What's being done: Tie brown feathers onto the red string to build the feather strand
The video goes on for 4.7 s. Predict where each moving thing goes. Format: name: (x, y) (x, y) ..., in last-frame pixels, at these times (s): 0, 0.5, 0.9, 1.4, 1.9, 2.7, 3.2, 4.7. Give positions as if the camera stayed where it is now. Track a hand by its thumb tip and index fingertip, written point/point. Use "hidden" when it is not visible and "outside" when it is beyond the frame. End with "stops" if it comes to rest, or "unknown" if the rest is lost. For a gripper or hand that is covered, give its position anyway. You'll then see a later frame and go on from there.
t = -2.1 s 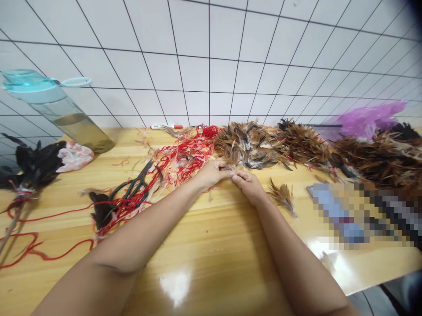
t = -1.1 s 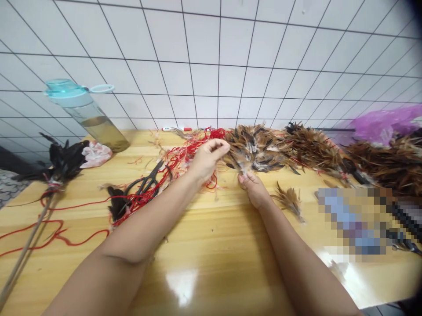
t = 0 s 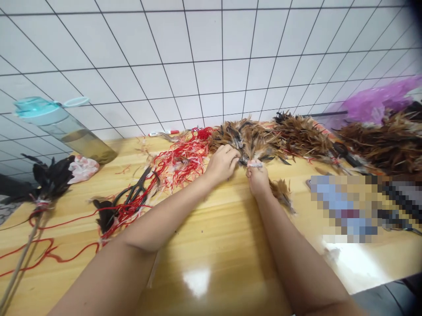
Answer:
bunch of brown feathers: (254, 149) (247, 149) (245, 150) (243, 151) (265, 149) (268, 147) hidden (238, 153)
single dark feather: hidden hidden hidden hidden hidden hidden (227, 171) (231, 187)
left hand: (238, 159)/(240, 159) (244, 167)/(249, 163) (238, 162)/(235, 162) (237, 165)/(235, 163) (232, 161)/(235, 161) (244, 158)/(244, 159) (229, 166)/(223, 165) (230, 165)/(229, 163)

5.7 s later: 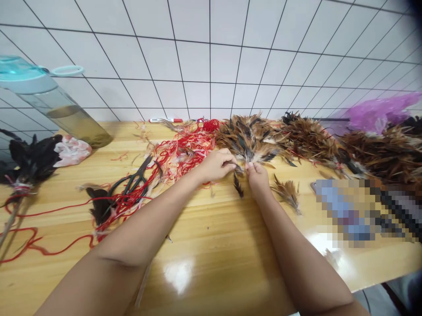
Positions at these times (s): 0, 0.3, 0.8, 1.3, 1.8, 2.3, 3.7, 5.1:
bunch of brown feathers: (252, 148) (251, 150) (253, 149) (256, 149) (254, 149) (248, 149) (238, 148) (240, 151)
left hand: (234, 166)/(236, 167) (231, 165)/(231, 169) (221, 157)/(227, 154) (244, 191)/(236, 187) (233, 189)/(235, 193) (241, 164)/(238, 166) (240, 159)/(234, 163) (245, 170)/(242, 163)
right hand: (247, 161)/(246, 170) (247, 165)/(244, 172) (249, 161)/(249, 168) (253, 158)/(253, 165) (253, 158)/(251, 167) (245, 163)/(242, 170) (236, 167)/(235, 174) (237, 169)/(240, 175)

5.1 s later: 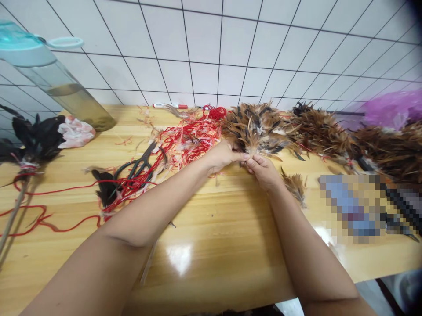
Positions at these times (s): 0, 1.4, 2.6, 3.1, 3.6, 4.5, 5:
bunch of brown feathers: (249, 140) (255, 139) (261, 139) (259, 138) (258, 138) (256, 139) (250, 140)
left hand: (253, 160)/(250, 153) (248, 152)/(245, 150) (236, 171)/(242, 173) (235, 181)/(233, 181) (245, 155)/(243, 154) (246, 155)/(249, 159) (245, 158)/(244, 156)
right hand: (245, 159)/(246, 165) (251, 153)/(249, 160) (257, 148)/(256, 156) unknown

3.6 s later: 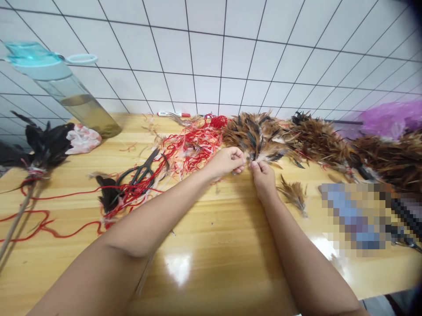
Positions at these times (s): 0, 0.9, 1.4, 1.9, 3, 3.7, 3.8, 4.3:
bunch of brown feathers: (257, 146) (256, 148) (249, 148) (254, 147) (250, 148) stops
left hand: (245, 162)/(243, 162) (246, 163)/(249, 167) (245, 166)/(244, 164) (236, 168)/(228, 170) (245, 165)/(243, 164) (248, 168)/(242, 165) (250, 169)/(243, 166) (253, 170)/(246, 165)
right hand: (251, 162)/(249, 168) (249, 163)/(247, 169) (246, 165)/(246, 171) (250, 163)/(248, 167) (246, 166)/(246, 172) (246, 167)/(244, 173) (245, 168)/(244, 173) (243, 169)/(239, 174)

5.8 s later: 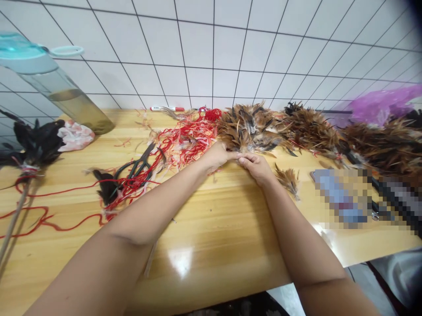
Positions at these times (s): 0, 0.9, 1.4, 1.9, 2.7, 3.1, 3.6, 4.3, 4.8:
bunch of brown feathers: (239, 137) (246, 136) hidden hidden (244, 137) (248, 136) (247, 135) (245, 136) (241, 138)
left hand: (247, 156)/(243, 150) (220, 154)/(218, 153) (217, 151)/(218, 153) (237, 149)/(236, 145) (242, 153)/(239, 151) (236, 149)/(237, 147) (233, 158)/(235, 159) (237, 151)/(238, 153) (237, 154)/(237, 156)
right hand: (238, 159)/(236, 160) (243, 150)/(244, 156) unknown

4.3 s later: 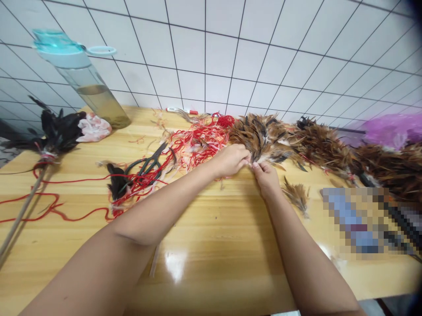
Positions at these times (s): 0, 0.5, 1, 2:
left hand: (247, 161)/(248, 163) (247, 163)/(246, 165) (247, 160)/(249, 162) (251, 163)/(243, 170)

